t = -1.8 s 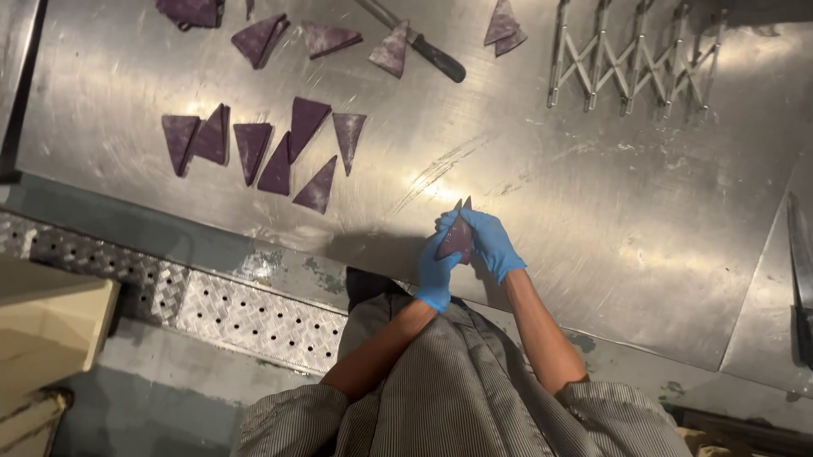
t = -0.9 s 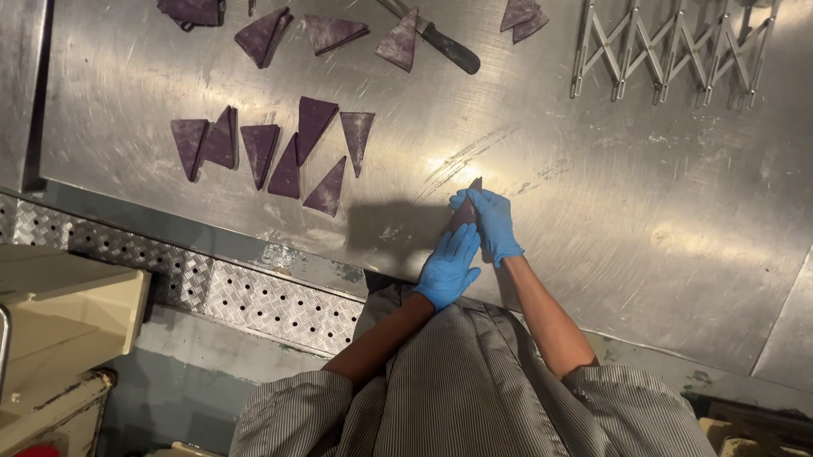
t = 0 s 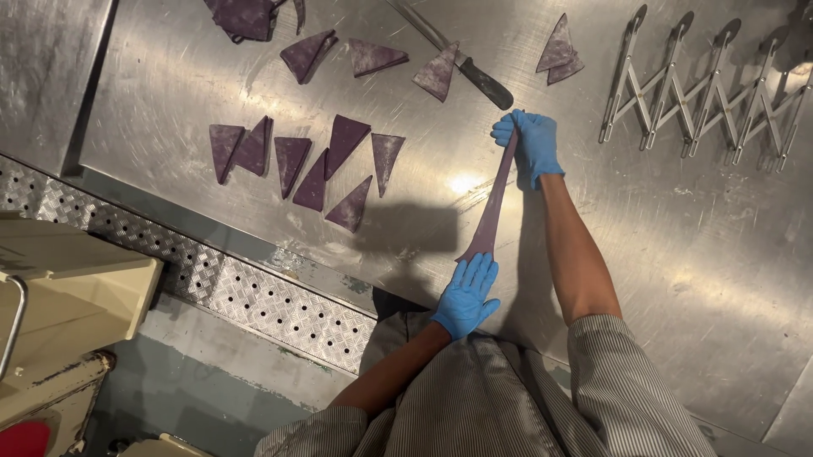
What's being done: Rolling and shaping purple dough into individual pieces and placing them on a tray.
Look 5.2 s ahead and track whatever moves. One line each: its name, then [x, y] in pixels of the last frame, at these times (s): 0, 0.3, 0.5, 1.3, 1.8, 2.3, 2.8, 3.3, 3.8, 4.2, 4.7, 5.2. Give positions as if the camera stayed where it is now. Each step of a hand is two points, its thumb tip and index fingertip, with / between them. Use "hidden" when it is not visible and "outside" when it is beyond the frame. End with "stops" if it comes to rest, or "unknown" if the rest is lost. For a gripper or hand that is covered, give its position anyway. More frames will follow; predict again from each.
purple dough triangle: [490, 216] [487, 235] [491, 239] [487, 240] [481, 240] [489, 239] [488, 240] [488, 238] [487, 238] [487, 242] [493, 242] [522, 262]
left hand: [499, 302]/[492, 262] [489, 323]/[495, 282] [463, 293]/[467, 264] [468, 268]/[464, 260] [457, 272]/[457, 258] [477, 270]/[472, 264] [477, 263]/[475, 250] [477, 265]/[479, 252] [479, 260]/[479, 252] [482, 261]/[476, 252] [491, 249]/[491, 232] [511, 273]/[522, 263]
right hand: [517, 109]/[505, 117] [524, 180]/[528, 164] [497, 280]/[506, 254] [492, 276]/[497, 268] [493, 277]/[496, 266] [486, 274]/[495, 267] [483, 276]/[488, 265] [485, 268]/[488, 258] [484, 266]/[490, 254] [486, 264]/[491, 251] [494, 260]/[515, 230] [527, 272]/[530, 236]

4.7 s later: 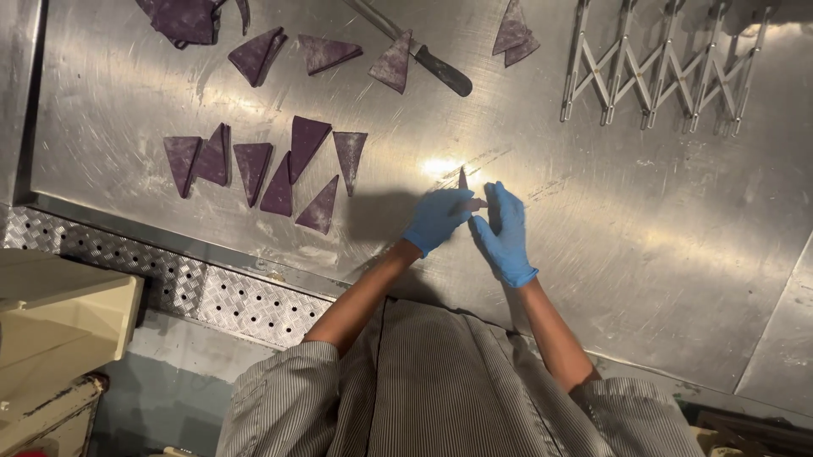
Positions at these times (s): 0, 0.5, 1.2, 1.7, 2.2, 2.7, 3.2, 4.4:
purple dough triangle: [469, 203] [496, 221] [540, 249] [665, 316] [786, 383] outside outside hidden
left hand: [469, 212]/[469, 194] [485, 233]/[497, 222] [528, 257]/[546, 248] [674, 316]/[679, 314] [771, 379]/[781, 371] outside outside [673, 344]/[670, 330]
right hand: [468, 221]/[489, 189] [500, 231]/[504, 194] [540, 267]/[562, 234] [662, 330]/[691, 309] [805, 401]/outside outside outside outside

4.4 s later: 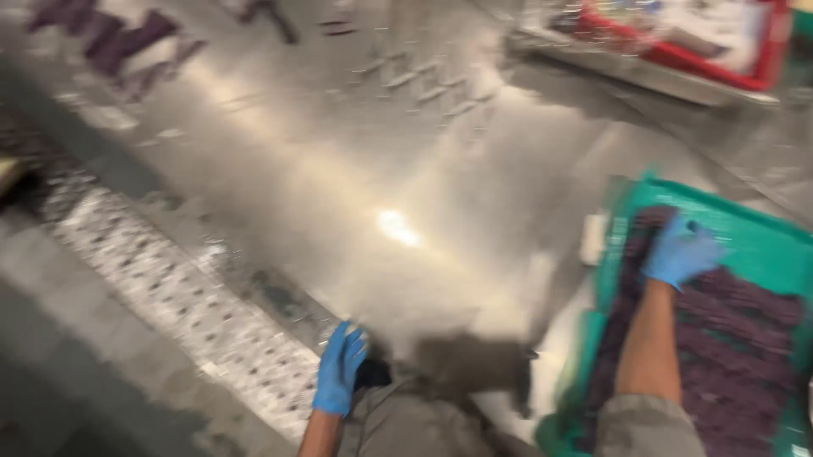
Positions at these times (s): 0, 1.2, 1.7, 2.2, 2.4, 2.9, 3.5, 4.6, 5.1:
purple dough triangle: hidden [229, 218] [167, 213] [175, 185] [225, 178] [193, 251] [272, 278] [297, 241] [300, 231]
left hand: [341, 333]/[350, 323] [219, 361]/[222, 348] [172, 268]/[178, 253] [153, 248]/[166, 239] [161, 247]/[176, 240] [213, 262]/[228, 251] [277, 298]/[274, 279] [292, 315]/[297, 277] [292, 309]/[295, 270]
right hand: [679, 212]/[689, 226] [230, 232]/[235, 207] [160, 219]/[174, 201] [169, 192]/[178, 191] [240, 171]/[238, 176] [151, 266]/[165, 256] [279, 257]/[273, 259] [309, 193]/[304, 198] [324, 156]/[319, 163]

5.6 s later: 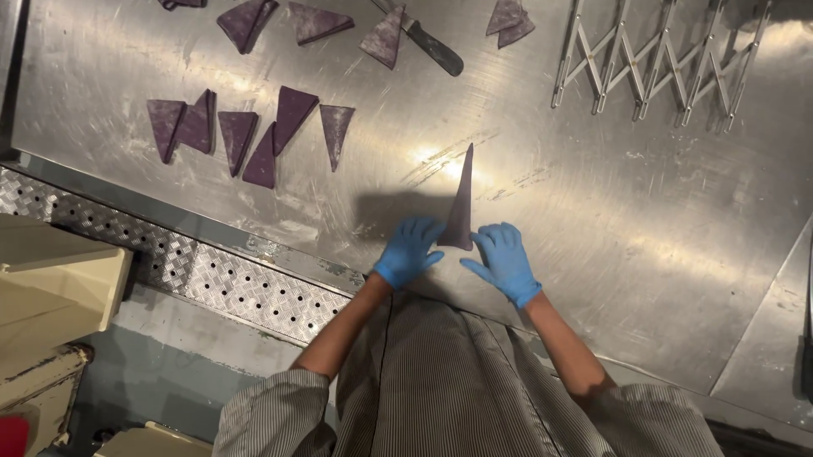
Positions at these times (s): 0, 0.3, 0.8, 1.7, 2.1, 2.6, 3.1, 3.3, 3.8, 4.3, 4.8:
purple dough triangle: [460, 213] [454, 215] [449, 215] [446, 212] stops
left hand: [441, 253]/[440, 223] [431, 249]/[437, 235] [433, 243]/[430, 237] [432, 246]/[429, 242] [436, 243]/[432, 239] [438, 240]/[436, 229] [436, 241]/[436, 234] [438, 237]/[441, 228] [438, 232]/[441, 224] [443, 231]/[443, 217] [445, 229]/[443, 215]
right hand: [463, 260]/[473, 234] [466, 256]/[468, 241] [457, 248]/[463, 241] [448, 252]/[458, 240] [443, 244]/[459, 240] [446, 243]/[447, 236] [445, 240]/[446, 230] [445, 240]/[447, 229] [448, 239]/[449, 223] [446, 233]/[447, 219] [445, 231]/[448, 217]

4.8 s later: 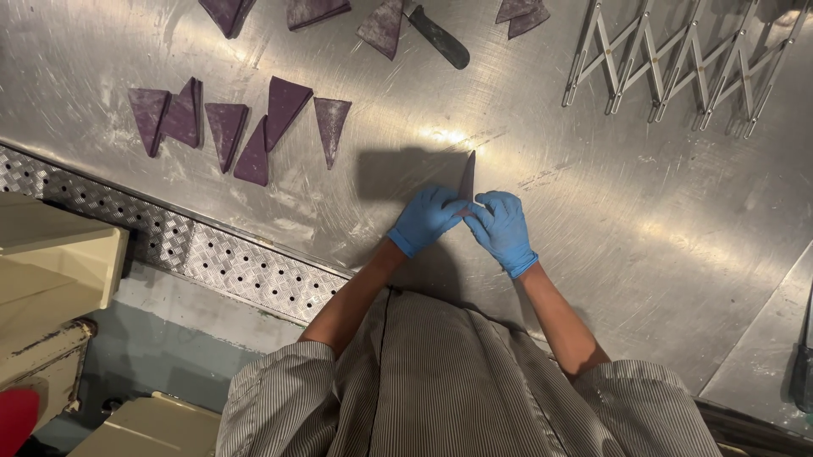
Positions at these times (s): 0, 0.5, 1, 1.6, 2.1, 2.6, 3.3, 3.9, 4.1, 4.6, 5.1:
purple dough triangle: [466, 196] [470, 202] [502, 237] [572, 310] [672, 408] outside outside outside outside hidden hidden
left hand: [466, 216]/[465, 201] [473, 209]/[477, 185] [495, 254]/[503, 239] [565, 315]/[577, 300] [661, 404]/[669, 395] outside/[807, 456] outside [757, 365]/[747, 351] [755, 362]/[746, 348] [696, 365]/[681, 343] [629, 379]/[631, 375]
right hand: [466, 219]/[470, 204] [471, 224]/[490, 190] [502, 252]/[510, 215] [576, 329]/[605, 299] [679, 429]/[716, 419] outside outside outside outside outside [780, 318]/[782, 298]

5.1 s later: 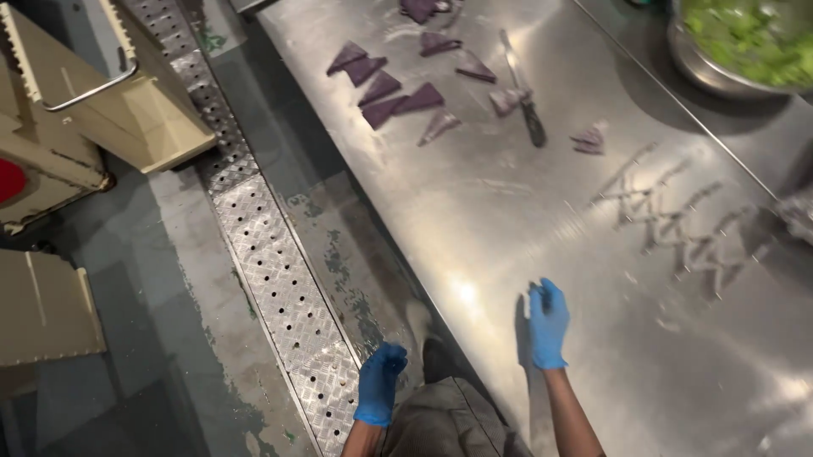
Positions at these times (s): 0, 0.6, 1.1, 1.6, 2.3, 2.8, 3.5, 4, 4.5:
purple dough triangle: [422, 99] [414, 148] [394, 123] [382, 111] [406, 121] [383, 235] [447, 351] [457, 344] [461, 330]
left hand: [388, 346]/[393, 345] [300, 317]/[311, 306] [321, 216]/[334, 211] [309, 188]/[322, 188] [361, 177]/[379, 173] [376, 239]/[390, 241] [412, 346]/[422, 336] [400, 357]/[407, 340] [410, 382]/[432, 352]
right hand: [535, 294]/[542, 280] [426, 148]/[439, 143] [410, 135]/[419, 128] [391, 132]/[404, 116] [416, 154]/[440, 135] [388, 278]/[376, 269] [451, 338]/[439, 332] [452, 328]/[440, 324] [463, 315]/[452, 311]

